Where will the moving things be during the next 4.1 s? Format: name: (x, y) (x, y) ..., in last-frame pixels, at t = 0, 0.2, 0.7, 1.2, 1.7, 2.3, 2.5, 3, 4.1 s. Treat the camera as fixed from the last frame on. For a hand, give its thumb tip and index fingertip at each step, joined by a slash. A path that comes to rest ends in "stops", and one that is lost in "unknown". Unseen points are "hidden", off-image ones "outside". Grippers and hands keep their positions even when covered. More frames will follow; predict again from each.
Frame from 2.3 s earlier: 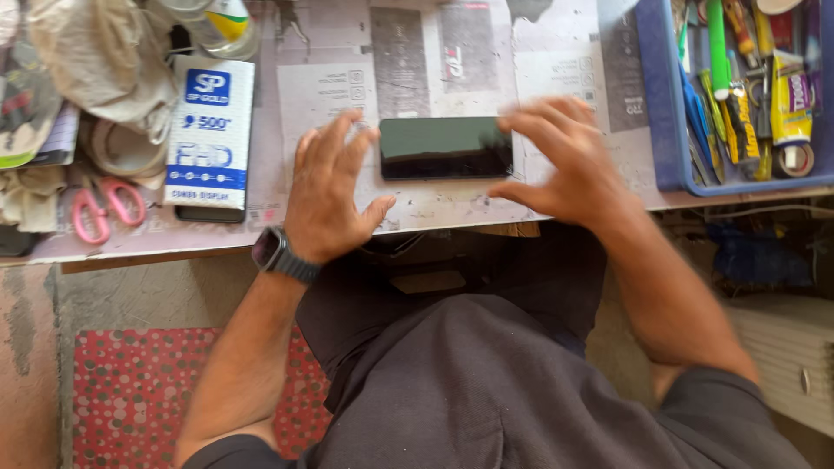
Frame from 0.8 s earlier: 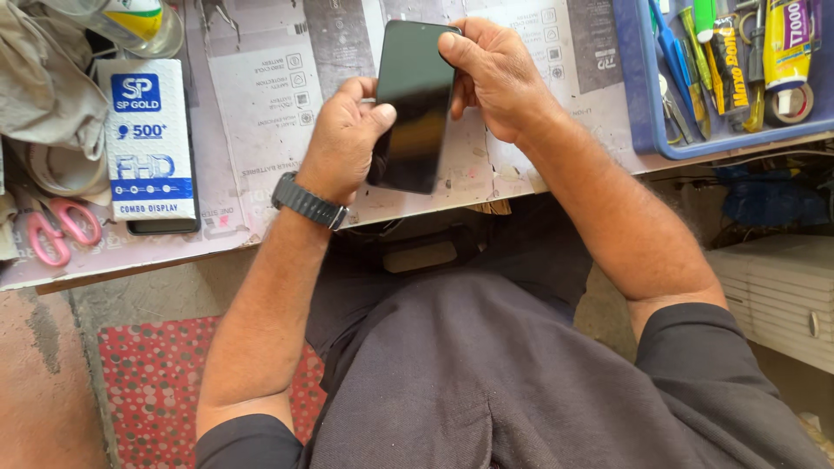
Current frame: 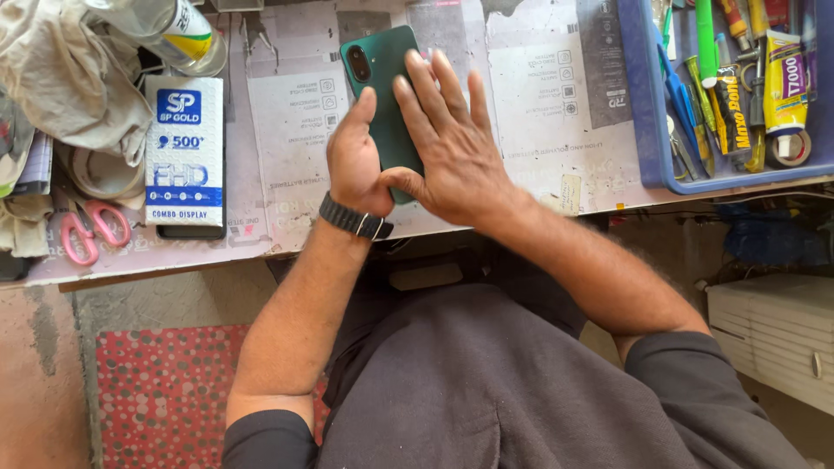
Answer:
green Samsung smartphone: (391, 111) (400, 128) (419, 131) (430, 135) (430, 135) (421, 117) (408, 118) (392, 116) (392, 116)
left hand: (363, 89)/(397, 65) (395, 106)/(392, 89) (397, 124)/(382, 125) (286, 433)/(368, 355) (258, 315)/(276, 303) (426, 137)/(411, 98) (420, 128)/(400, 96) (410, 108)/(395, 89) (398, 101)/(387, 85)
right hand: (384, 174)/(409, 82) (426, 168)/(451, 103) (443, 154)/(453, 128) (358, 429)/(263, 373) (195, 400)/(169, 391) (768, 88)/(780, 73) (783, 85)/(793, 74) (735, 55)/(763, 42) (770, 54)/(779, 48)

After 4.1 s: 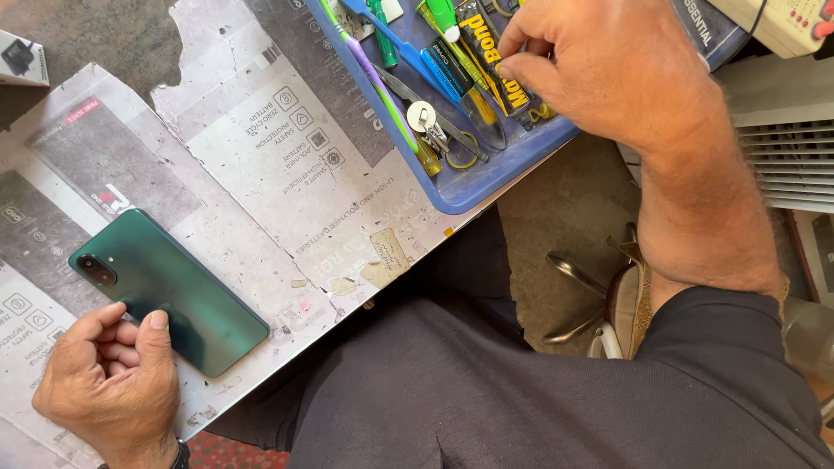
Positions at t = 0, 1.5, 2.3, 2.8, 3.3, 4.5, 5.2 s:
green Samsung smartphone: (171, 293) (233, 266) (163, 338) (169, 321) (187, 305) (133, 362) (133, 362)
metal pry tool with blue and black handle: hidden (240, 235) (172, 266) (153, 198) (169, 271) stops
left hand: (156, 319)/(127, 321) (254, 265)/(116, 266) (117, 344)/(117, 286) (114, 310)/(116, 261) (164, 287)/(90, 295) outside outside
right hand: (498, 67)/(504, 51) (236, 222)/(233, 213) (163, 246)/(163, 208) (171, 223)/(141, 167) outside outside outside

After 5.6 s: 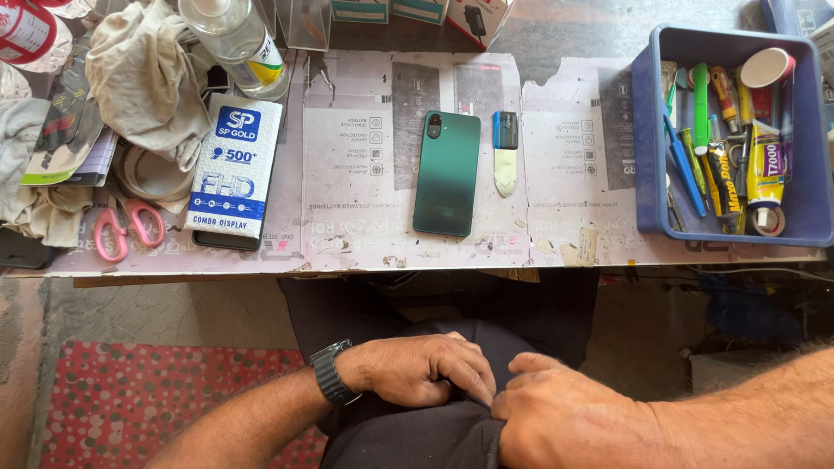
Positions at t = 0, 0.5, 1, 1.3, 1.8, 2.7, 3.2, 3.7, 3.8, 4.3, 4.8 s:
red and black eyeglasses: hidden (510, 449) (556, 390) (595, 214) (433, 224) (392, 223) (276, 294) (163, 237) (187, 221) (247, 179) (230, 181)
off-white cloth rag: (146, 81) (146, 81) (146, 81) (146, 81) hidden hidden hidden hidden (240, 153) (201, 152) (199, 152)
left hand: (444, 395)/(487, 411) (454, 354)/(479, 327) (395, 366)/(427, 313) (391, 341)/(415, 283) (385, 236)/(386, 224) (384, 257)/(381, 225) (320, 312)/(284, 257) (205, 226)/(141, 220) (213, 212)/(161, 201) (242, 185)/(217, 174) (221, 178)/(232, 165)
right hand: (526, 450)/(540, 449) outside (608, 387)/(571, 379) (623, 225)/(598, 219) (492, 216)/(489, 204) (393, 202)/(388, 185) (317, 182)/(315, 178) (208, 136)/(218, 140) (207, 137)/(216, 140) (216, 134)/(217, 152) (209, 132)/(211, 148)

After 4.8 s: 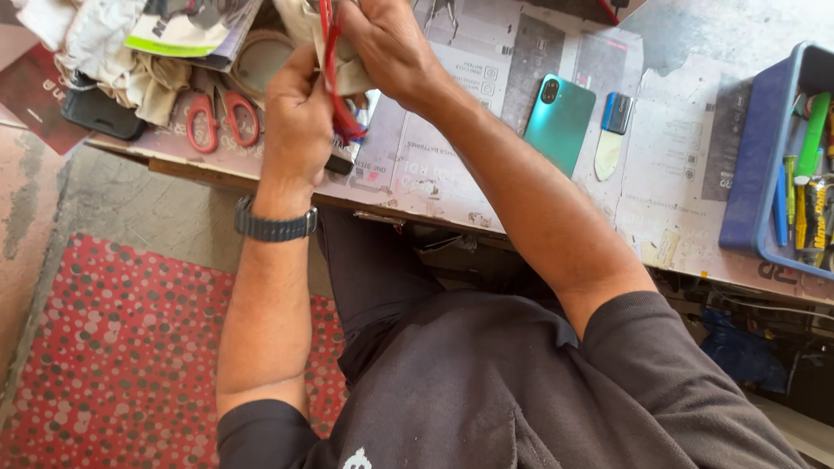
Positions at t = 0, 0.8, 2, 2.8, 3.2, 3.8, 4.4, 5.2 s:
metal pry tool with blue and black handle: (611, 134) (611, 134) (611, 134) (611, 134) (611, 134) (611, 134) (611, 134) (596, 147)
red and black eyeglasses: (336, 72) (332, 62) (331, 67) (471, 127) (573, 201) (640, 430) hidden hidden
off-white cloth rag: (319, 29) (316, 23) (331, 36) (287, 45) stops
left hand: (336, 62)/(352, 52) (336, 56)/(350, 64) (325, 14)/(330, 32) (450, 101)/(466, 120) (509, 191)/(507, 184) (521, 420)/(498, 404) (461, 369)/(441, 324) (558, 164)/(523, 91)
right hand: (331, 13)/(323, 32) (327, 8)/(325, 25) (334, 70)/(331, 62) (522, 91)/(540, 79) (657, 202)/(660, 202) (734, 430)/(733, 389) (618, 386)/(633, 334) (570, 157)/(617, 132)

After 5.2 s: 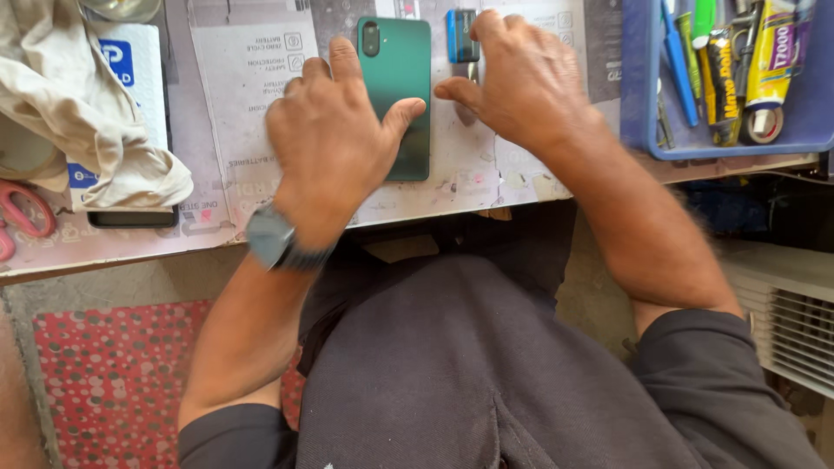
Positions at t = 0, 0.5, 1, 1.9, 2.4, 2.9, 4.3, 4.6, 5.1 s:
green Samsung smartphone: (395, 99) (396, 85) (408, 36) outside outside outside outside outside outside
metal pry tool with blue and black handle: (463, 64) (458, 50) outside outside outside outside outside outside outside
left hand: (423, 112)/(333, 45) (429, 89)/outside (423, 41)/(405, 15) outside outside outside outside outside outside
right hand: (438, 90)/(481, 29) (447, 76)/(467, 6) (478, 15)/(482, 5) outside outside outside outside outside outside

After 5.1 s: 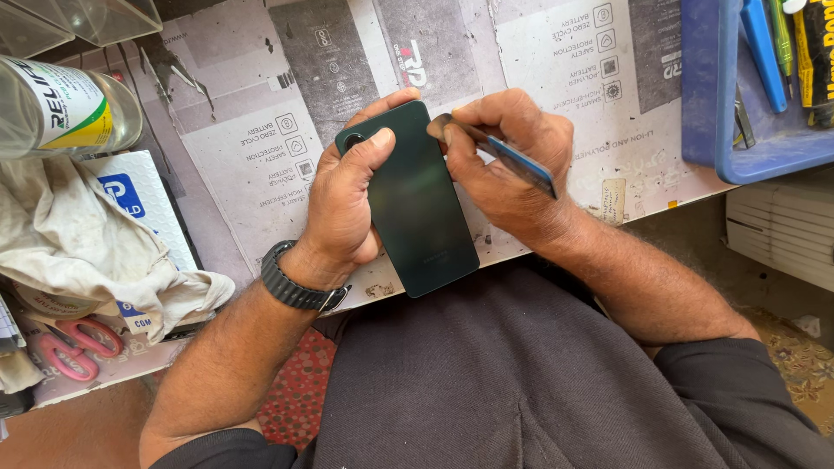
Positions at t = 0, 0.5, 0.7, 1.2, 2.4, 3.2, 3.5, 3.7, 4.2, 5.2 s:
green Samsung smartphone: (409, 199) (391, 189) (389, 184) (389, 181) (386, 175) stops
metal pry tool with blue and black handle: (495, 150) (526, 195) (529, 197) (523, 204) (529, 167) (527, 178) (525, 169) (526, 170) (527, 176) (520, 168)
left hand: (385, 138)/(411, 96) (353, 130)/(386, 92) (347, 123)/(394, 111) (345, 126)/(393, 112) (343, 129)/(392, 111) (341, 127)/(394, 113) (341, 127)/(391, 111) (341, 126)/(391, 112) (341, 127)/(390, 114) (376, 153)/(392, 96)
right hand: (450, 124)/(465, 116) (475, 180)/(496, 167) (478, 185)/(494, 169) (472, 185)/(493, 169) (472, 175)/(485, 157) (469, 177)/(484, 168) (469, 176)/(483, 163) (468, 176)/(482, 163) (470, 174)/(483, 163) (460, 178)/(474, 165)

